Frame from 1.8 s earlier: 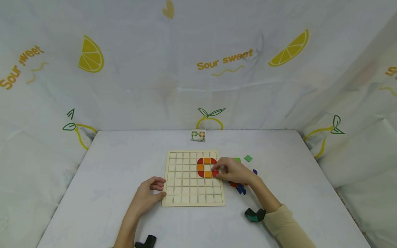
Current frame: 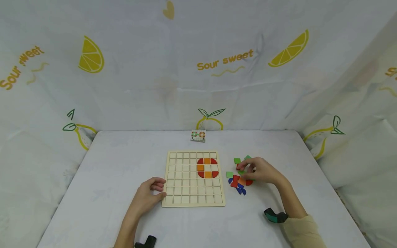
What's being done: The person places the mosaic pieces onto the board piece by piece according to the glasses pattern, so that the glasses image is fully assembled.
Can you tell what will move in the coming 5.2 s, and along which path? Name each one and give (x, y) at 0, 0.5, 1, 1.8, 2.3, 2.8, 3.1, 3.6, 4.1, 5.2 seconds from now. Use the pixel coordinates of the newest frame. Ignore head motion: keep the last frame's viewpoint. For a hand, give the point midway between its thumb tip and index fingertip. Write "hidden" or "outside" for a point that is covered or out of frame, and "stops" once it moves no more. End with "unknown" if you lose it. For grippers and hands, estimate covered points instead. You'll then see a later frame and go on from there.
orange square tile: (241, 182) (241, 180) (243, 177) (242, 178) (231, 170) (218, 167) stops
right hand: (244, 175) (245, 180) (246, 179) (247, 179) (235, 171) (222, 168) (220, 168) (219, 168) (221, 169) (234, 181)

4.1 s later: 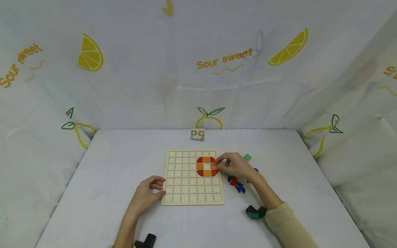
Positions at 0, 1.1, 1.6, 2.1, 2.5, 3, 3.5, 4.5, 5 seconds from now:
blue semicircle tile: (230, 179) (229, 179) (229, 179) (229, 178) (225, 175) (222, 173) (217, 177) (214, 181) (214, 180)
right hand: (221, 167) (233, 179) (234, 181) (234, 180) (231, 177) (224, 175) (220, 177) (220, 181) (226, 179)

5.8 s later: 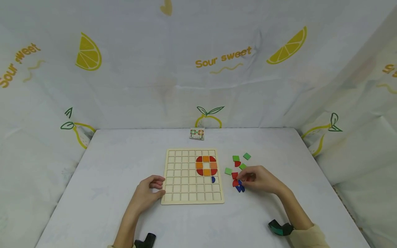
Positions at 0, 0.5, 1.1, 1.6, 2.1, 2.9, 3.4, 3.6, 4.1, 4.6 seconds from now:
blue semicircle tile: (240, 183) (240, 183) (240, 183) (237, 180) (225, 182) (216, 188) stops
right hand: (245, 183) (245, 184) (246, 185) (242, 182) (230, 184) (221, 189) (220, 187) (220, 187) (224, 186) (239, 187)

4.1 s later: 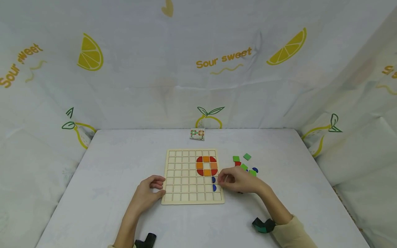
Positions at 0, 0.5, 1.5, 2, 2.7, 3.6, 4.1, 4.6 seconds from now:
blue semicircle tile: hidden hidden (242, 190) (239, 186) (224, 185) (209, 196) stops
right hand: (224, 186) (239, 187) (246, 192) (244, 189) (227, 188) (214, 198) stops

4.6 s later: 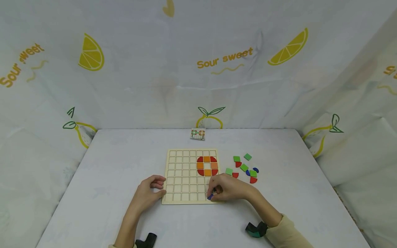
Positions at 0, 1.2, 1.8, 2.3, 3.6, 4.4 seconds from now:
green square tile: (237, 159) (237, 159) (237, 157) (237, 157) (215, 163) (194, 165)
right hand: (214, 201) (239, 161) (242, 158) (244, 158) (221, 165) (200, 167)

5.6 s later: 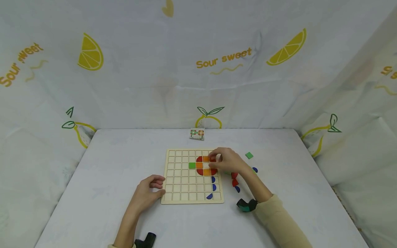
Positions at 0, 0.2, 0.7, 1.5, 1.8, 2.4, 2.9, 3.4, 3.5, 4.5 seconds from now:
green square tile: (249, 155) (249, 155) (249, 155) (249, 154) (250, 155) (238, 154) (218, 154) (197, 159) (195, 160) (185, 165)
right hand: (213, 162) (222, 159) (246, 153) (255, 156) (255, 157) (244, 156) (224, 157) (202, 162) (200, 162) (190, 167)

